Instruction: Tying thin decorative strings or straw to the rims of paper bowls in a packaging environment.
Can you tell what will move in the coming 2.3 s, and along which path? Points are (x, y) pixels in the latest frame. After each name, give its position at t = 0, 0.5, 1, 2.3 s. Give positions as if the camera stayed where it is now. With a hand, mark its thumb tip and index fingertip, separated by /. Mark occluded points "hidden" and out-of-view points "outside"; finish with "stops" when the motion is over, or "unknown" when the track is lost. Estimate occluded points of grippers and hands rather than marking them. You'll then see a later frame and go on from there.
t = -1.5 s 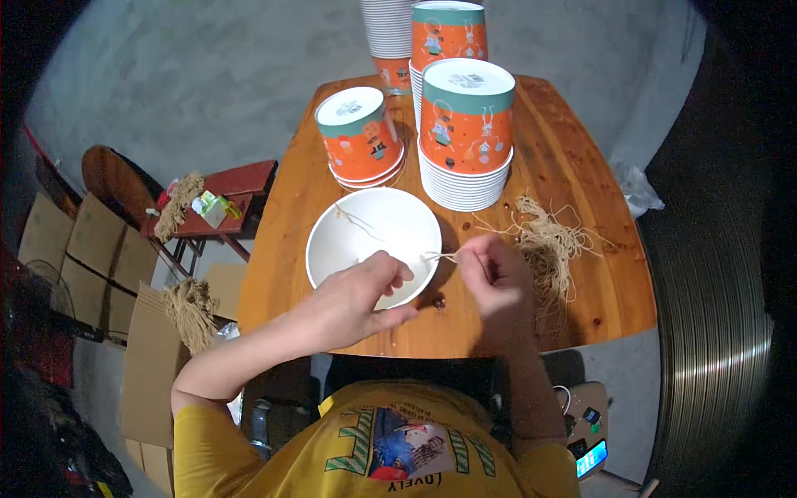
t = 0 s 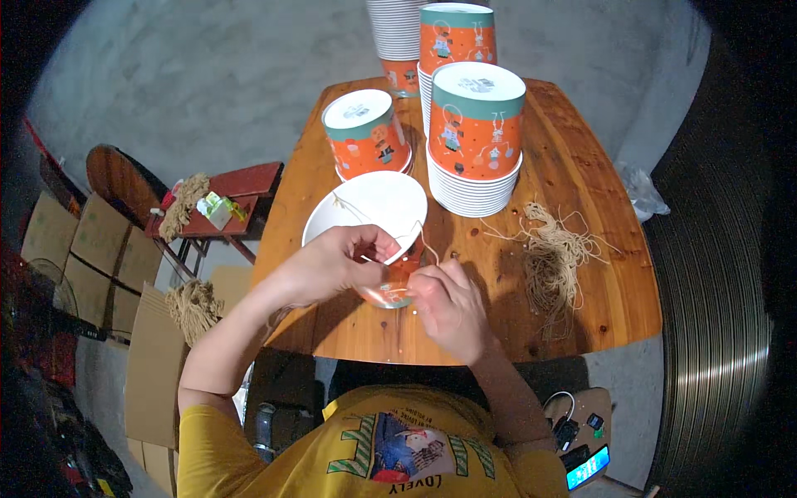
left hand: (379, 277)/(394, 260) (380, 275)/(393, 257) (379, 272)/(394, 246) (400, 290)/(415, 266)
right hand: (412, 295)/(416, 280) (408, 288)/(418, 277) (416, 271)/(430, 262) (425, 281)/(436, 278)

